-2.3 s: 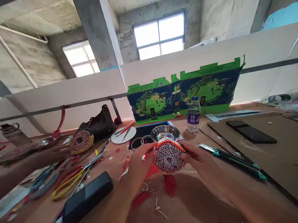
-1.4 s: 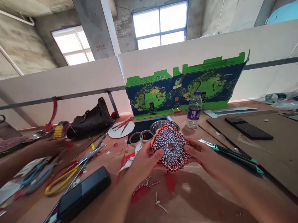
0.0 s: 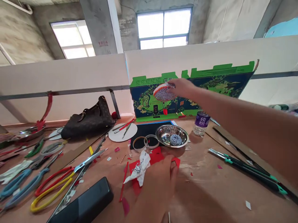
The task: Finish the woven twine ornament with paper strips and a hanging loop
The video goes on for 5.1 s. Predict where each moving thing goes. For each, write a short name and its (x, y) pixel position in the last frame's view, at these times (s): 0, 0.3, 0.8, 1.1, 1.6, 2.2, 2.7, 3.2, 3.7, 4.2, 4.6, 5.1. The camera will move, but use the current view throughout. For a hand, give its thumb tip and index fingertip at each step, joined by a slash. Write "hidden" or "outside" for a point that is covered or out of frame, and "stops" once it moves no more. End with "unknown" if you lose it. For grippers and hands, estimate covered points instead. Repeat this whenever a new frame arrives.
woven twine ornament with orange and white rim: (165, 93) (149, 101) (150, 112) (151, 112) (149, 107) (192, 154) (200, 170) (192, 160) (193, 154) (191, 151) (190, 157) (192, 161)
left hand: (174, 167)/(175, 161) (167, 167)/(169, 161) (172, 176)/(170, 162) unknown
right hand: (167, 91)/(169, 86) (151, 98)/(153, 97) (149, 109)/(149, 107) (151, 108)/(152, 105) (153, 103)/(153, 100) (201, 141)/(191, 130) (203, 158)/(193, 146) (208, 163)/(195, 144) (205, 148)/(195, 150) (202, 148)/(194, 149) (204, 155)/(196, 147) (206, 172)/(198, 148)

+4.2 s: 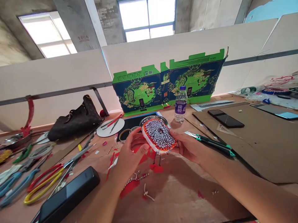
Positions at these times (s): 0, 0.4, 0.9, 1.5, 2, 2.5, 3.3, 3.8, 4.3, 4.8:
woven twine ornament with orange and white rim: (159, 136) (157, 140) (157, 143) (159, 145) (163, 142) (165, 141) (166, 134) (159, 142) (160, 147) (155, 149)
left hand: (148, 143)/(141, 129) (142, 137)/(138, 128) (149, 146)/(144, 136) (152, 149)/(150, 138) (145, 142)/(145, 140) (145, 145)/(144, 141) unknown
right hand: (169, 132)/(164, 134) (167, 137)/(164, 132) (166, 149)/(162, 132) (172, 145)/(164, 135) (174, 144)/(167, 133) (173, 144)/(167, 133) (177, 137)/(172, 128) (168, 138)/(159, 140) (166, 142)/(159, 134) (167, 145)/(158, 138)

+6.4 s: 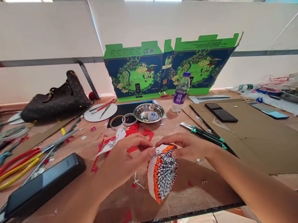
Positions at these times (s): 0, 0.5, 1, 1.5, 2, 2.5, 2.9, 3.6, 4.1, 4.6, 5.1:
woven twine ornament with orange and white rim: (162, 172) (168, 165) (168, 175) (159, 150) (174, 154) stops
left hand: (154, 148)/(156, 152) (151, 154)/(155, 151) (162, 179)/(166, 138) (155, 151)/(153, 136) (158, 149)/(163, 150) (160, 152)/(161, 153) (159, 151)/(162, 153) (159, 152)/(162, 153) (159, 152)/(163, 154) (157, 150)/(161, 152) (160, 151)/(161, 153)
right hand: (171, 159)/(156, 147) (173, 150)/(157, 141) (168, 153)/(151, 145) (170, 157)/(160, 139) (172, 156)/(164, 144) (171, 155)/(162, 148) (171, 156)/(165, 148) (172, 155)/(164, 146) (172, 154)/(167, 151) (172, 155)/(166, 149) (173, 155)/(166, 149)

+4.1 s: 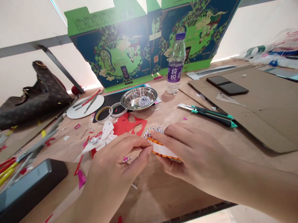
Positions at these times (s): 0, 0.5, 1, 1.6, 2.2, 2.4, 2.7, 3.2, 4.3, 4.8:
left hand: (145, 148)/(150, 150) (142, 146)/(148, 147) (145, 147)/(148, 149) (143, 154)/(148, 149) (142, 149)/(146, 150) (140, 148)/(145, 149) (144, 144)/(143, 148) (142, 144)/(143, 148) (148, 147)/(141, 143) (147, 143)/(148, 139)
right hand: (162, 150)/(155, 145) (162, 150)/(153, 142) (162, 150)/(154, 142) (161, 150)/(153, 140) (160, 150)/(151, 142) (160, 150)/(151, 139) (162, 149)/(152, 138) (163, 147)/(152, 137) (164, 154)/(152, 143) (164, 154)/(151, 140)

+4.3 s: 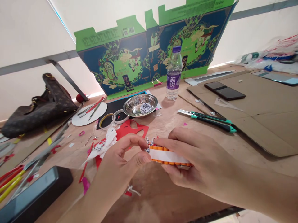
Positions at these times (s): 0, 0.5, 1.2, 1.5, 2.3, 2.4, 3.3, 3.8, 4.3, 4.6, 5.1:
left hand: (151, 153)/(144, 149) (149, 149)/(150, 145) (144, 150)/(144, 147) (147, 155)/(152, 156) (148, 157)/(150, 159) (146, 156)/(149, 158) (146, 158)/(148, 158) (145, 158)/(148, 159) (147, 159)/(147, 156) (147, 156)/(147, 157) (146, 158)/(147, 159)
right hand: (166, 160)/(154, 149) (166, 159)/(153, 146) (165, 161)/(155, 149) (164, 159)/(156, 150) (162, 164)/(154, 153) (162, 165)/(153, 153) (161, 166)/(154, 155) stops

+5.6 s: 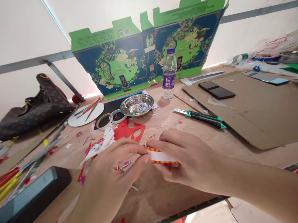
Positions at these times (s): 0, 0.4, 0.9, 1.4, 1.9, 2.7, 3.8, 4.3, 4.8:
woven twine ornament with orange and white rim: (162, 157) (161, 157) (161, 156) (161, 156) (162, 155) (150, 153) (138, 146) (136, 151) (140, 153)
left hand: (144, 154)/(145, 155) (140, 153)/(144, 154) (143, 155)/(147, 157) (140, 154)/(145, 156) (139, 154)/(146, 155) (149, 163)/(148, 148) (141, 155)/(131, 143) (145, 154)/(138, 138) (148, 157)/(140, 140)
right hand: (156, 161)/(149, 151) (156, 161)/(149, 151) (157, 162)/(148, 150) (156, 161)/(147, 151) (157, 160)/(149, 150) (161, 150)/(142, 147) (149, 155)/(144, 150) (153, 140)/(150, 144) (154, 145)/(153, 144)

